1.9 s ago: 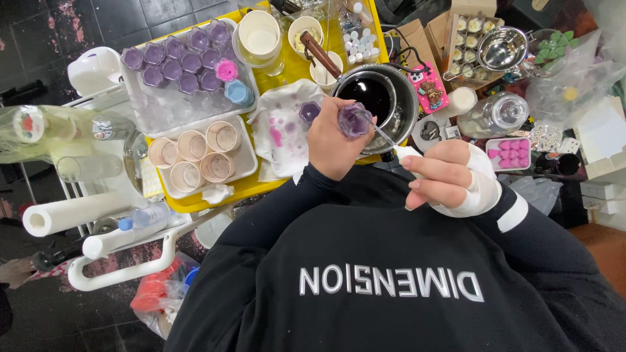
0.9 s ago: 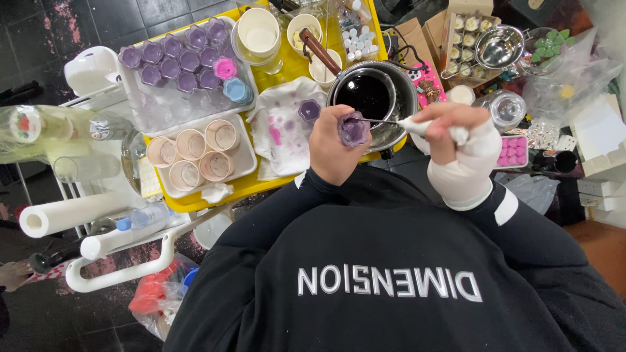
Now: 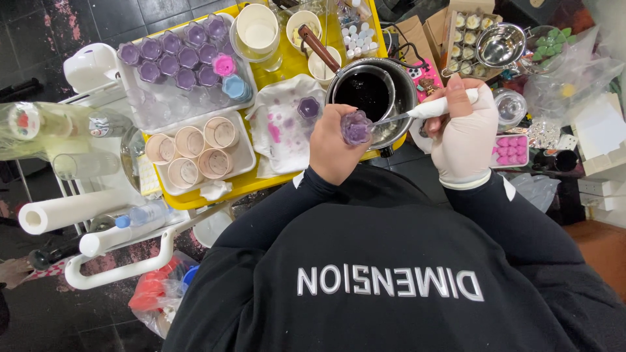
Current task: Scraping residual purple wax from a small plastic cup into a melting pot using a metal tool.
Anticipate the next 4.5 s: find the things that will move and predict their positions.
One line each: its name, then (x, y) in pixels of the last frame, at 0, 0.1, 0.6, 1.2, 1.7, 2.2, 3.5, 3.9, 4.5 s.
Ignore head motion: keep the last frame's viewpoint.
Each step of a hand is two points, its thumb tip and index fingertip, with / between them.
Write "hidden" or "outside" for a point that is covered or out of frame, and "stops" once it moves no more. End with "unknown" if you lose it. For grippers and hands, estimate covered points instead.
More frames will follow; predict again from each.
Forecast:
small faceted plastic cup with purple wax: (356, 128) (356, 127) (333, 125) (334, 123) (339, 122) (345, 121) (348, 122) (346, 122) (353, 120)
white-handled metal spatula: (416, 112) (417, 110) (419, 93) (431, 95) (444, 98) (440, 95) (383, 153) (375, 149) (389, 151)
left hand: (368, 136)/(351, 110) (368, 134)/(350, 110) (353, 123)/(329, 108) (357, 121)/(331, 108) (361, 122)/(333, 106) (366, 123)/(340, 108) (367, 125)/(345, 107) (361, 129)/(342, 107) (367, 129)/(353, 99)
right hand: (461, 81)/(454, 87) (463, 78)/(456, 84) (444, 76)/(448, 78) (458, 85)/(470, 79) (474, 75)/(482, 70) (480, 79)/(491, 73) (379, 184)/(391, 178) (375, 181)/(383, 169) (385, 187)/(398, 178)

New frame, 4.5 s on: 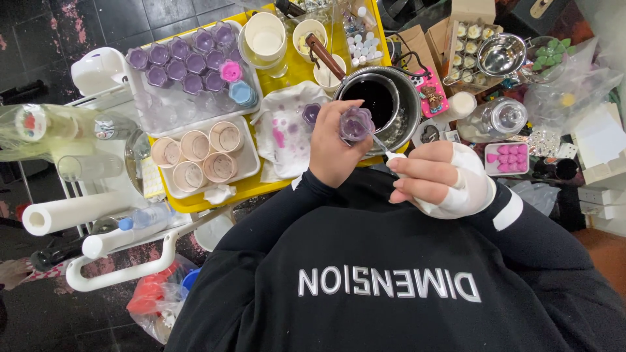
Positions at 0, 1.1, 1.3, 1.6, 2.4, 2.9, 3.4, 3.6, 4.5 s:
right hand: (388, 191)/(401, 182) (387, 191)/(399, 188) (385, 193)/(396, 188) (381, 185)/(389, 181) (381, 183)/(393, 172) (373, 187)/(383, 179) (388, 191)/(403, 186) (386, 189)/(400, 183) (386, 187)/(400, 183)

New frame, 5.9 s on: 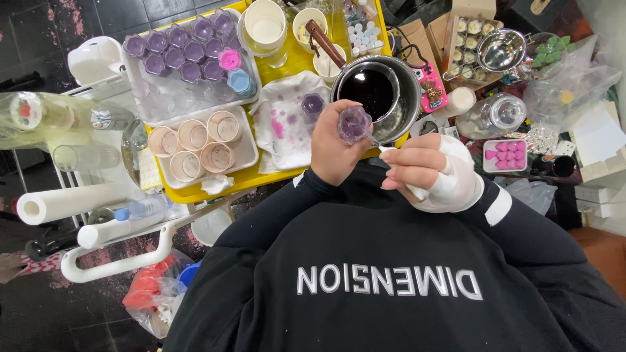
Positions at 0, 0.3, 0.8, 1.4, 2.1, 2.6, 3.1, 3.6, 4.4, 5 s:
small faceted plastic cup with purple wax: (355, 124) (360, 117) (358, 121) (358, 124) (359, 118) (359, 120) (360, 119) (363, 114) (359, 119) (360, 121)
white-handled metal spatula: (385, 151) (395, 148) (395, 150) (390, 150) (399, 150) (395, 148) (393, 146) (393, 144) (395, 154) (392, 147)
left hand: (370, 137)/(357, 107) (371, 133)/(356, 91) (375, 128)/(354, 106) (370, 133)/(354, 110) (373, 132)/(357, 97) (371, 135)/(358, 105) (372, 133)/(360, 103) (377, 128)/(359, 90) (380, 123)/(353, 105) (377, 128)/(354, 105)
right hand: (380, 179)/(394, 169) (389, 176)/(406, 172) (387, 180)/(402, 177) (387, 177)/(401, 172) (390, 177)/(404, 176) (385, 178)/(398, 175) (389, 174)/(405, 168) (387, 176)/(399, 165) (389, 183)/(406, 180) (384, 176)/(401, 173)

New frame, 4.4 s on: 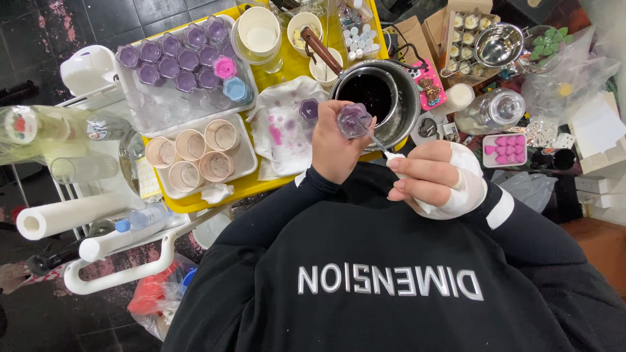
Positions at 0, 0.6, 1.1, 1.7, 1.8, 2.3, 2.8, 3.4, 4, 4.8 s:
white-handled metal spatula: (390, 155) (388, 148) (393, 150) (396, 152) (395, 150) (389, 142) (390, 149) (392, 153) (391, 150) (415, 122)
left hand: (375, 124)/(347, 106) (372, 129)/(348, 106) (372, 128)/(349, 107) (373, 129)/(345, 93) (372, 129)/(350, 93) (368, 135)/(355, 106) (372, 131)/(349, 95) (375, 126)/(351, 100) (373, 133)/(352, 106) (365, 128)/(358, 104)
right hand: (386, 185)/(402, 183) (380, 177)/(397, 175) (387, 178)/(406, 177) (389, 177)/(409, 179) (388, 178)/(404, 178) (380, 170)/(398, 164) (384, 178)/(400, 177) (382, 183)/(399, 180) (388, 176)/(405, 172) (446, 104)/(449, 109)

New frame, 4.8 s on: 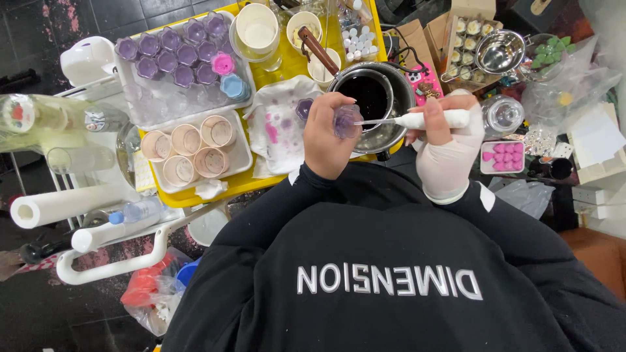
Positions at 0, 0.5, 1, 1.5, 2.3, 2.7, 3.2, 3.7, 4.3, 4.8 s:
small faceted plastic cup with purple wax: (347, 121) (341, 120) (321, 146) (306, 132) (296, 117) stops
white-handled metal spatula: (403, 121) (427, 112) (400, 103) (388, 99) (415, 85) (431, 81) (414, 93) (404, 87) (419, 89) (422, 80)
left hand: (355, 126)/(347, 101) (355, 125)/(340, 101) (345, 137)/(311, 130) (332, 144)/(296, 112) (271, 119)/(289, 99) (258, 114)/(289, 103) (256, 103)/(289, 97) (266, 105)/(287, 101) (274, 105)/(285, 102) (273, 104)/(285, 100)
right hand: (433, 104)/(436, 109) (473, 91)/(465, 99) (387, 112)/(397, 103) (396, 102)/(400, 93) (432, 84)/(443, 75) (460, 67)/(468, 68) (429, 76)/(442, 70) (413, 87)/(419, 77) (440, 76)/(452, 65) (444, 55)/(453, 43)

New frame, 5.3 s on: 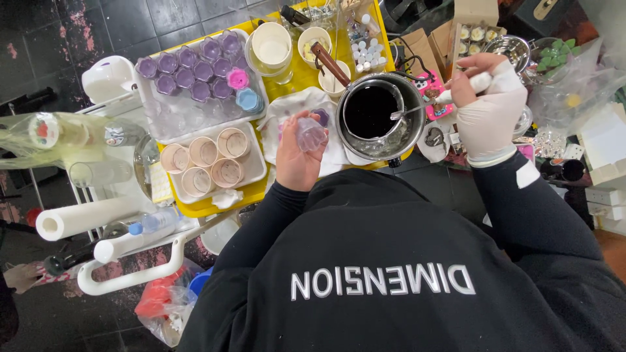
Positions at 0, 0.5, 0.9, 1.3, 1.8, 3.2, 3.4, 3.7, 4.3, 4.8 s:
small faceted plastic cup with purple wax: (311, 135) (327, 119) (358, 113) (347, 116) (344, 114) (355, 113) (361, 108) (369, 96) (375, 98) (364, 91)
white-handled metal spatula: (440, 99) (468, 87) (420, 134) (375, 145) (375, 152) (387, 154) (388, 136) (401, 134) (403, 142) (416, 139)
left hand: (290, 120)/(304, 113) (302, 106)/(319, 97) (335, 96)/(358, 91) (326, 93)/(350, 92) (313, 92)/(338, 81) (336, 89)/(354, 94) (341, 81)/(358, 88) (361, 70)/(369, 77) (379, 83)/(378, 85) (354, 65)/(365, 75)
right hand: (458, 76)/(464, 67) (518, 66)/(543, 55) (436, 158)/(459, 146) (380, 186)/(392, 173) (379, 186)/(390, 181) (389, 192)/(405, 182) (388, 173)/(407, 162) (414, 151)/(425, 158) (405, 165)/(422, 162) (420, 156)/(441, 155)

